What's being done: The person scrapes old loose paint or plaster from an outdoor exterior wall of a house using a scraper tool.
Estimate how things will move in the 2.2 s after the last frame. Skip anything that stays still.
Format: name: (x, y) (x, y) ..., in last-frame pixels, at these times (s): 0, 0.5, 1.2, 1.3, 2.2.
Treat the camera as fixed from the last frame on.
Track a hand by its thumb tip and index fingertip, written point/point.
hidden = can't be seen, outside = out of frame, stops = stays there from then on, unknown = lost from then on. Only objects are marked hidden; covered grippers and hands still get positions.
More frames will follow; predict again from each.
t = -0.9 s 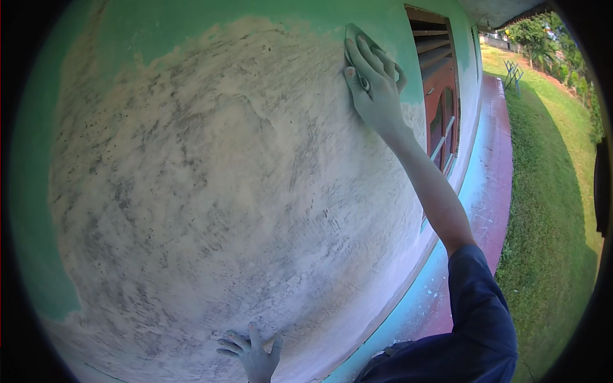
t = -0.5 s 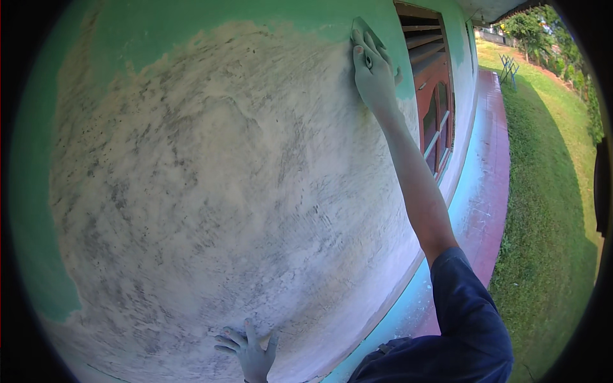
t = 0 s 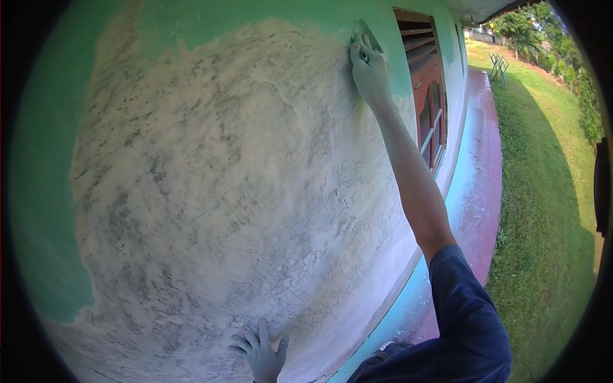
dusty green hand scraper with handle: (369, 46) (320, 39) (327, 39) (385, 54) (376, 32)
left hand: (288, 340)/(260, 320) (293, 343)/(266, 322) (299, 342)/(274, 319) (301, 345)/(277, 321) (302, 346)/(275, 321)
right hand: (356, 46)/(352, 36) (324, 45)/(320, 30) (329, 55)/(326, 39) (371, 51)/(368, 46) (351, 46)/(351, 34)

